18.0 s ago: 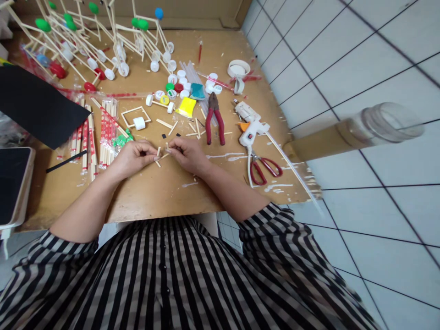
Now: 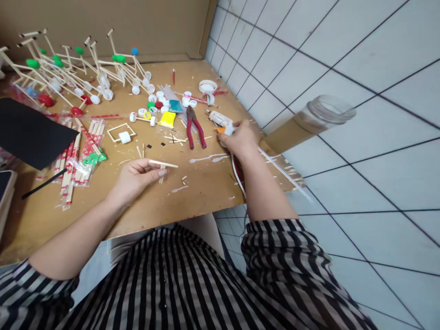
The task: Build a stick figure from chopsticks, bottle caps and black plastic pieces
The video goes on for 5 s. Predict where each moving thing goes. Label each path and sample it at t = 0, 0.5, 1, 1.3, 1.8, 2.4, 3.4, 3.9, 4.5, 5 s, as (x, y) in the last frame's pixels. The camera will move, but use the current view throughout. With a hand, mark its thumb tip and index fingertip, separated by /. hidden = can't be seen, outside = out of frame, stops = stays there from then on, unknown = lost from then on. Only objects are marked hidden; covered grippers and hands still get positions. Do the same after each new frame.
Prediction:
T-shaped chopstick piece: (162, 164) (147, 153) (142, 148) stops
white hot glue gun: (225, 125) (240, 99) (219, 106) (200, 122) (192, 140) stops
left hand: (176, 173)/(165, 169) (160, 156)/(152, 153) (153, 150)/(148, 151) (151, 147)/(148, 152) (145, 147)/(144, 150) stops
right hand: (218, 136)/(231, 127) (233, 119)/(248, 113) (206, 142)/(208, 134) (197, 151)/(194, 145) (195, 162)/(195, 161) (196, 161)/(192, 162) (192, 162)/(194, 161) (193, 161)/(194, 161) (196, 160)/(194, 161) (196, 160)/(194, 157)

